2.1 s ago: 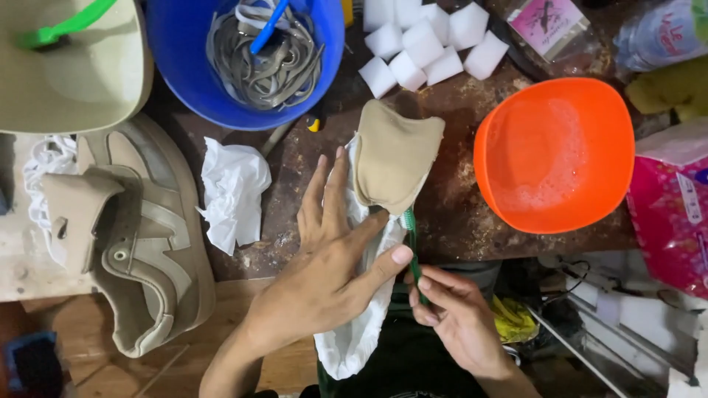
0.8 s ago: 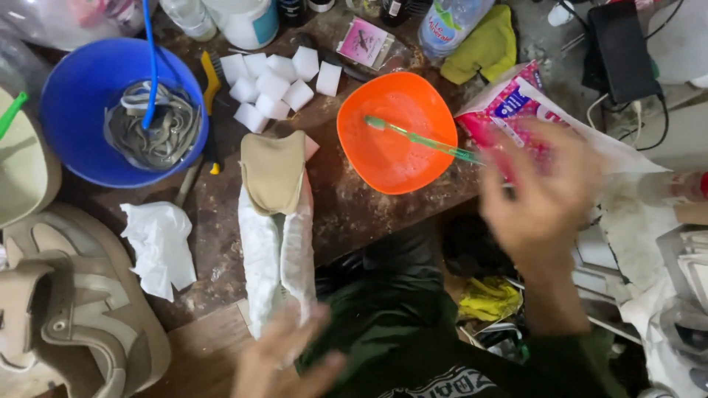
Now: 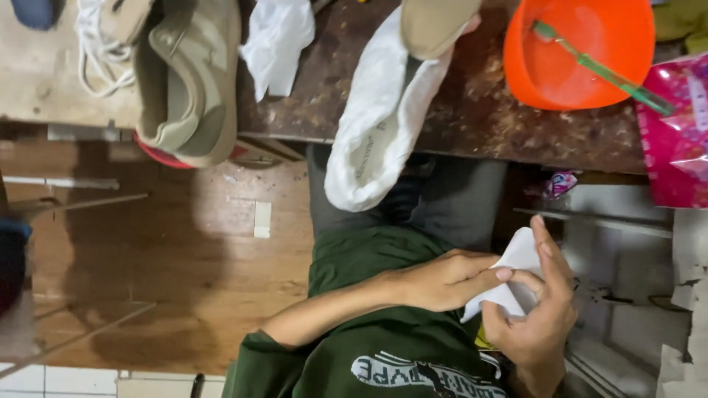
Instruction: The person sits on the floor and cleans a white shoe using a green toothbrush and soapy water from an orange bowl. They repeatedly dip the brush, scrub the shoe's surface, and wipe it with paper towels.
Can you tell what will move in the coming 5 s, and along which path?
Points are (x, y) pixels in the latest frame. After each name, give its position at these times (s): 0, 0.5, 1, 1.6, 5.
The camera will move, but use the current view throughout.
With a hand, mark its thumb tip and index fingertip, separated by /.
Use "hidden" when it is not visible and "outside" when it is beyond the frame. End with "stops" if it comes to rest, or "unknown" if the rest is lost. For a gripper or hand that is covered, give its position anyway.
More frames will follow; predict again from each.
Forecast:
white tissue-wrapped shoe with beige tongue: (393, 94) (393, 94) (393, 94) (393, 94) (397, 109)
creased white paper towel: (511, 276) (487, 267) (469, 275) (464, 254) hidden
left hand: (506, 275)/(498, 290) (467, 263)/(487, 273) (459, 275)/(450, 277) (458, 246)/(468, 253) (342, 216)/(342, 192)
right hand: (506, 287)/(544, 245) (472, 298)/(521, 258) (455, 298)/(493, 272) (460, 264)/(473, 233) unknown

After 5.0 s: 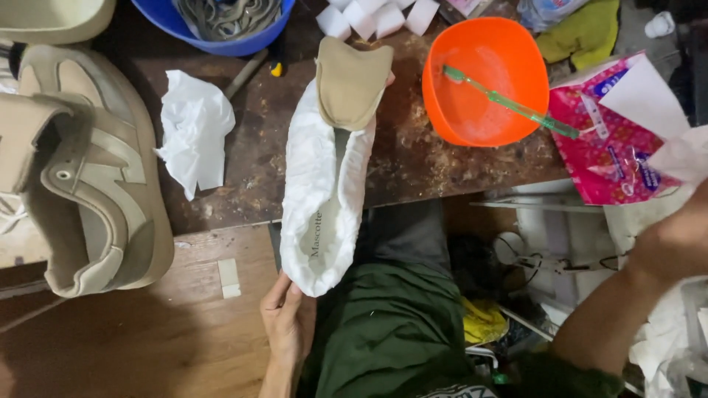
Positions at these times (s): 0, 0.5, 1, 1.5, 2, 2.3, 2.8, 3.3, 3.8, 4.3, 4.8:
white tissue-wrapped shoe with beige tongue: (330, 171) (322, 173) (314, 209) (302, 188) (319, 186) (321, 183) (332, 179) (348, 189) (371, 188) (374, 182) (371, 179)
green toothbrush: (510, 103) (510, 103) (510, 103) (510, 103) (508, 104) (505, 85) (541, 98) (569, 115) (495, 260) (461, 261) (464, 259)
creased white paper towel: hidden (547, 193) (184, 174) (212, 178) stops
left hand: (301, 285)/(296, 257) (297, 285)/(291, 266) (301, 288)/(285, 263) (265, 339)/(283, 297) (249, 284)/(285, 260) (261, 260)/(303, 248) (277, 246)/(313, 240) (307, 251)/(333, 246) (341, 262)/(348, 219) (368, 263)/(363, 205) (369, 262)/(363, 205)

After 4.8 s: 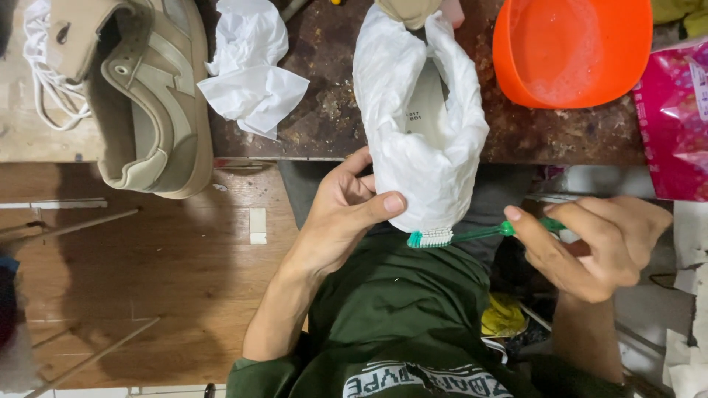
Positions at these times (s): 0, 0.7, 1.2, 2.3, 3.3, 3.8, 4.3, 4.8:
white tissue-wrapped shoe with beige tongue: (420, 111) (423, 115) (424, 116) (414, 114) (409, 114) (423, 121) (426, 121) (432, 122)
green toothbrush: (501, 230) (504, 232) (501, 234) (488, 242) (491, 221) (478, 258) (474, 251) (472, 250)
left hand: (402, 200)/(404, 147) (406, 204)/(409, 148) (406, 204)/(408, 146) (387, 202)/(396, 144) (382, 202)/(394, 144) (371, 191)/(401, 156) (371, 193)/(398, 160) (380, 190)/(405, 166)
right hand: (534, 220)/(506, 211) (522, 208)/(509, 217) (515, 206)/(508, 215) (493, 216)/(495, 224) (507, 203)/(502, 213) (498, 257)/(488, 252) (496, 246)/(484, 246) (491, 246)/(479, 243)

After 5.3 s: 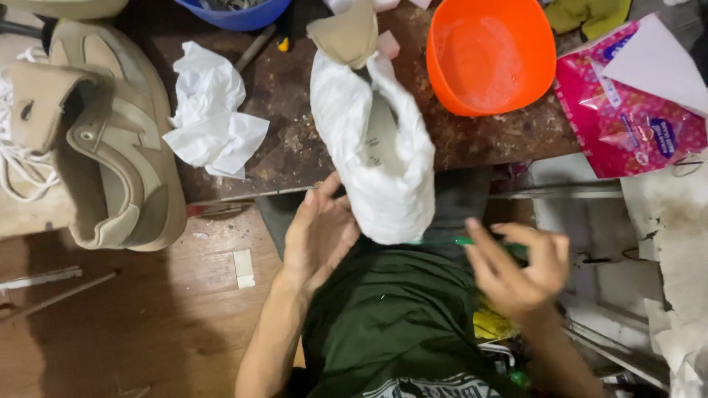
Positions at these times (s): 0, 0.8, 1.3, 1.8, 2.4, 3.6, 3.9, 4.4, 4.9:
white tissue-wrapped shoe with beige tongue: (374, 135) (358, 140) (352, 140) (341, 149) (358, 261) (336, 127) (331, 128) (339, 131) (344, 130)
green toothbrush: (465, 240) (504, 57) (510, 66) stops
left hand: (315, 190)/(362, 162) (294, 212)/(345, 197) (303, 255)/(338, 193) (317, 275)/(328, 204) (202, 268)/(269, 233) (322, 246)/(331, 220) (322, 243)/(339, 216) (311, 230)/(339, 214) (311, 215)/(340, 211)
right hand: (473, 237)/(475, 224) (503, 14)/outside (335, 58)/(310, 21) (322, 72)/(293, 25) (475, 243)/(444, 184) (370, 199)/(382, 169) (362, 200)/(374, 175) (395, 199)/(385, 184) (428, 219)/(404, 202)

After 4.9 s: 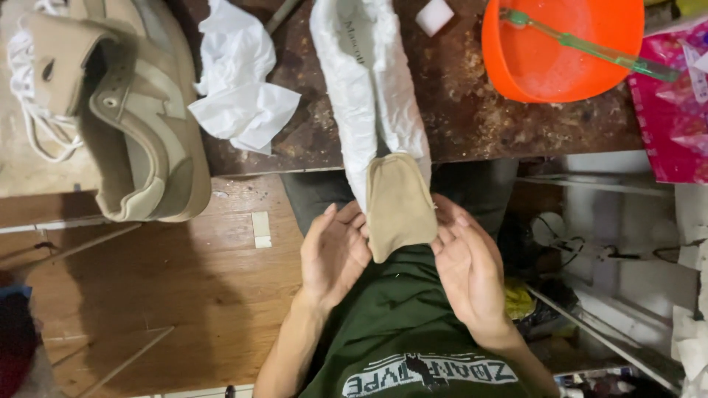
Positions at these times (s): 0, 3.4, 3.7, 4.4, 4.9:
flat white paper towel: outside outside outside (491, 240) (486, 219)
left hand: (335, 208)/(365, 205) (329, 325)/(324, 310) (337, 315)/(334, 307) (457, 212)/(464, 208) (462, 198)/(456, 181)
right hand: (459, 221)/(434, 198) outside outside (509, 266)/(506, 253) (525, 245)/(548, 221)

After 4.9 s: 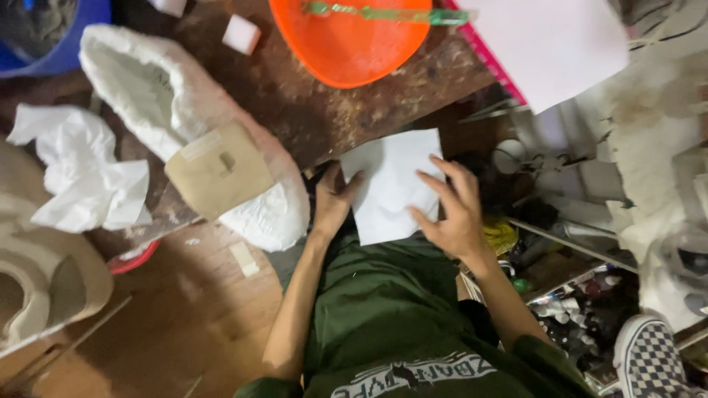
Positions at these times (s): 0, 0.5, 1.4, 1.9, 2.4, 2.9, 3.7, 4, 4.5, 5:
flat white paper towel: (393, 186) (397, 189) (410, 197) (396, 177) (396, 177) (396, 177) hidden hidden hidden hidden
flat white paper towel: (548, 46) (528, 15) (539, 88) (473, 199) (453, 210) (448, 288) (404, 182) (405, 183) (406, 187) (408, 194)
left hand: (364, 175)/(356, 160) (336, 196)/(325, 182) (385, 190)/(396, 180) (426, 183)/(435, 159) (408, 231)/(390, 192) (384, 297)/(390, 272) (370, 180)/(360, 185) (385, 215)/(375, 215) (378, 226)/(369, 215) (380, 180)/(360, 176)
right hand: (413, 204)/(423, 175) (567, 92)/(640, 70) (601, 178)/(656, 117) (541, 252)/(555, 196) (498, 230)/(507, 200) (516, 274)/(495, 273) (444, 156)/(455, 147) (438, 197)/(446, 191) (437, 221)/(446, 197) (444, 176)/(442, 172)

